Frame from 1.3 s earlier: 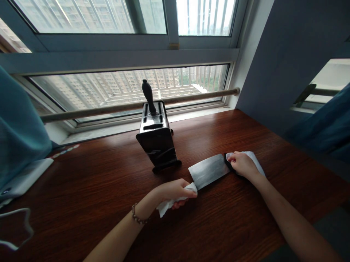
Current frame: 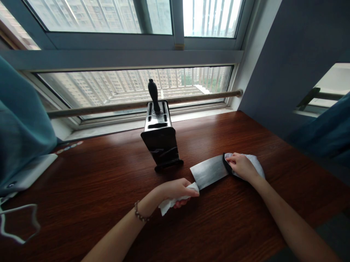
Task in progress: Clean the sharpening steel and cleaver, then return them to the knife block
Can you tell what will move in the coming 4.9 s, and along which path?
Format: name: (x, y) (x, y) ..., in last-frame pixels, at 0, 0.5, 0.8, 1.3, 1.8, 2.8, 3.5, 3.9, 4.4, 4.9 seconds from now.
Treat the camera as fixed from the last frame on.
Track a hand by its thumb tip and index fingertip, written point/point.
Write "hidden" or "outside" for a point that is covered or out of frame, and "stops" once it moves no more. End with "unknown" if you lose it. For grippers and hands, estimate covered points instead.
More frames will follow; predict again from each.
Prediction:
right hand: (229, 160)/(225, 161) (227, 165)/(224, 168) (224, 167)/(221, 171) (231, 162)/(226, 162) stops

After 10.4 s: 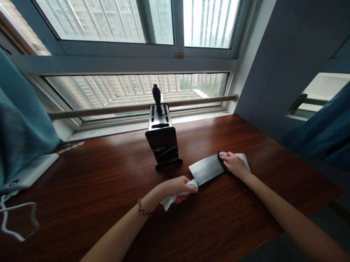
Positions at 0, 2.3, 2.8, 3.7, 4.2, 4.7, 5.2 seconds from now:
steel cleaver: (206, 170) (213, 169) (213, 174) (212, 178) (214, 172) (213, 174) (207, 173)
black and white cleaning cloth: (235, 161) hidden (239, 170) (237, 168) (239, 163) (259, 160) (231, 175)
white paper towel: (178, 195) (183, 171) (183, 172) (172, 187) (185, 183) (188, 183) (188, 182)
left hand: (198, 192)/(191, 193) (177, 171)/(179, 165) (175, 175)/(180, 166) (188, 177)/(184, 181) (195, 173)/(190, 184) stops

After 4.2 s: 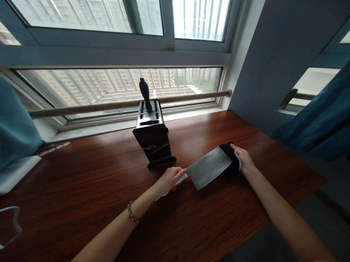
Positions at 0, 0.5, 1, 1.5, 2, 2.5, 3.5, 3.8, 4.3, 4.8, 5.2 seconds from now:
steel cleaver: (207, 168) (205, 171) (200, 170) (203, 168) (204, 172) (200, 175) (202, 172) (201, 176) (204, 171) (201, 174) (205, 168)
black and white cleaning cloth: (232, 159) (250, 155) (224, 171) (210, 168) (226, 155) (209, 163) (210, 168) (210, 166) (230, 155) (223, 163) (210, 168)
right hand: (228, 147)/(226, 147) (253, 147)/(250, 146) (206, 178)/(203, 177) (194, 175)/(193, 174) (216, 154)/(216, 155) (207, 164)/(203, 158) (195, 173)/(195, 176) (198, 170)/(198, 172) (220, 155)/(221, 158) (208, 163)/(207, 166) (194, 175)/(193, 177)

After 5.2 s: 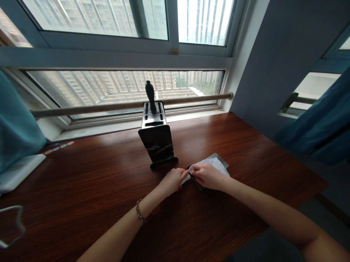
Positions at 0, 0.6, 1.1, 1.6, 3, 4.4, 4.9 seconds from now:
steel cleaver: (207, 169) (203, 175) (206, 172) (207, 172) (206, 167) (206, 170) (203, 176)
black and white cleaning cloth: (212, 169) (215, 161) (228, 157) (231, 158) (212, 175) (215, 171) (217, 164)
right hand: (197, 176)/(195, 178) (206, 165)/(205, 168) (219, 155)/(218, 158) (224, 153)/(221, 153) (198, 188)/(194, 187) (197, 176)/(193, 178) (204, 164)/(205, 168)

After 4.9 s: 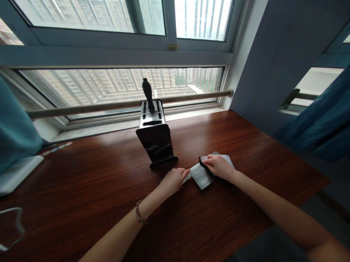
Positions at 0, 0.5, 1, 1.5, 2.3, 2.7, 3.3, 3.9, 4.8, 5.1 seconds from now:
black and white cleaning cloth: (218, 163) (232, 158) (215, 167) (227, 157) (220, 165) (214, 168) (232, 159) (219, 166) (237, 166) (238, 167)
right hand: (205, 163)/(205, 167) (220, 152)/(219, 156) (198, 171)/(199, 173) (215, 155)/(216, 159) (203, 168)/(203, 170) (198, 173)/(198, 175) (220, 153)/(217, 155) (202, 169)/(201, 173) (225, 161)/(221, 161) (221, 166)/(217, 166)

